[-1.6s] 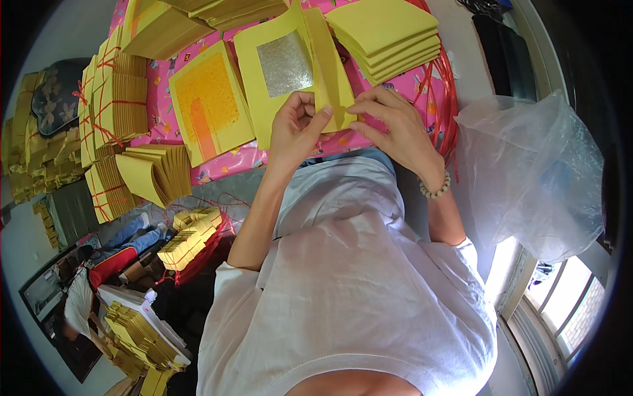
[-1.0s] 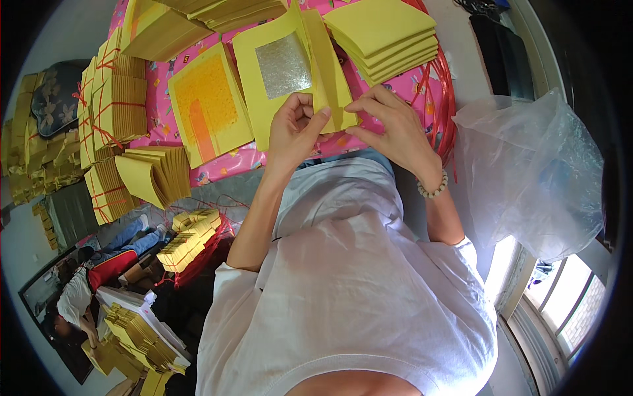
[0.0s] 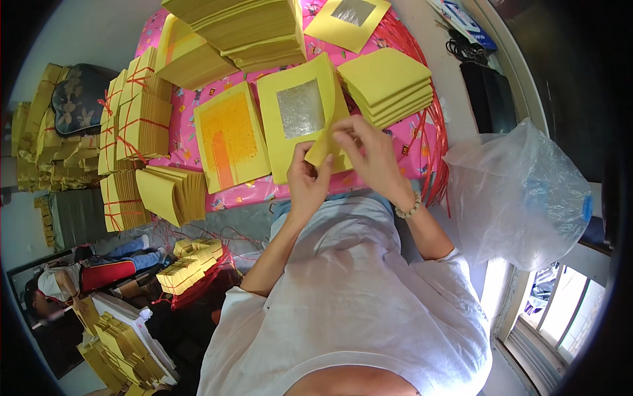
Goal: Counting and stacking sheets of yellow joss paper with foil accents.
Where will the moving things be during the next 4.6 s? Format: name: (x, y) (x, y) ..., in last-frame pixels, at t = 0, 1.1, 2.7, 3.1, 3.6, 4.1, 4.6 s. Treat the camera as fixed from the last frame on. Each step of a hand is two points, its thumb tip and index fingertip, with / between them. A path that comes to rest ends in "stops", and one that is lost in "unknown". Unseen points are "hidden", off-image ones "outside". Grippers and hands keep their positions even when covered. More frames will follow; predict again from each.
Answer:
bunch of yellow joss paper sheets with silver foil: (302, 112) (304, 129) (324, 107) (327, 106) (328, 111) (322, 117) (315, 144)
left hand: (329, 158)/(322, 146) (281, 122)/(275, 100) (306, 89)/(308, 82) (312, 93)/(310, 86) (313, 109)/(305, 87) (305, 109)/(298, 87) (302, 133)/(296, 107)
right hand: (336, 146)/(336, 137) (310, 154)/(305, 115) (329, 93)/(325, 86) (331, 94)/(327, 82) (333, 111)/(331, 88) (344, 97)/(331, 91) (349, 92)/(341, 92)

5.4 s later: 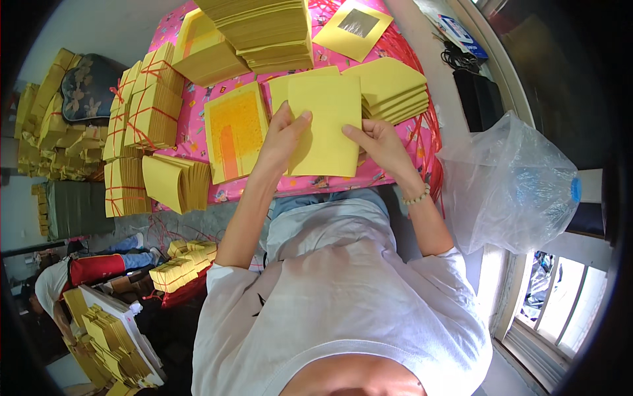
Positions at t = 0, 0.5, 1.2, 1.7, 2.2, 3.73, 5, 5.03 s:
bunch of yellow joss paper sheets with silver foil: (324, 126) (331, 121) (354, 95) (385, 71) (392, 90) (385, 85) stops
left hand: (309, 112)/(310, 99) (318, 107)/(322, 99) (340, 76)/(339, 66) (371, 69)/(357, 55) (376, 91)/(364, 72) (349, 164)/(347, 147) (334, 147)/(330, 143) (334, 148)/(330, 143)
right hand: (345, 129)/(339, 135) (348, 135)/(343, 139) (379, 116)/(374, 114) (392, 81)/(390, 83) (394, 99)/(394, 100) (387, 126)/(392, 115) (340, 150)/(336, 130) (341, 150)/(337, 130)

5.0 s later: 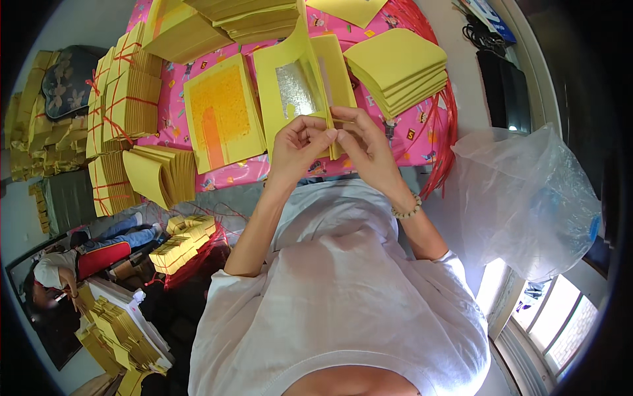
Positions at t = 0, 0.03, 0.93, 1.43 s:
right hand: (339, 136)/(335, 111) (340, 136)/(335, 111) (343, 165)/(336, 112) (348, 163)/(340, 110)

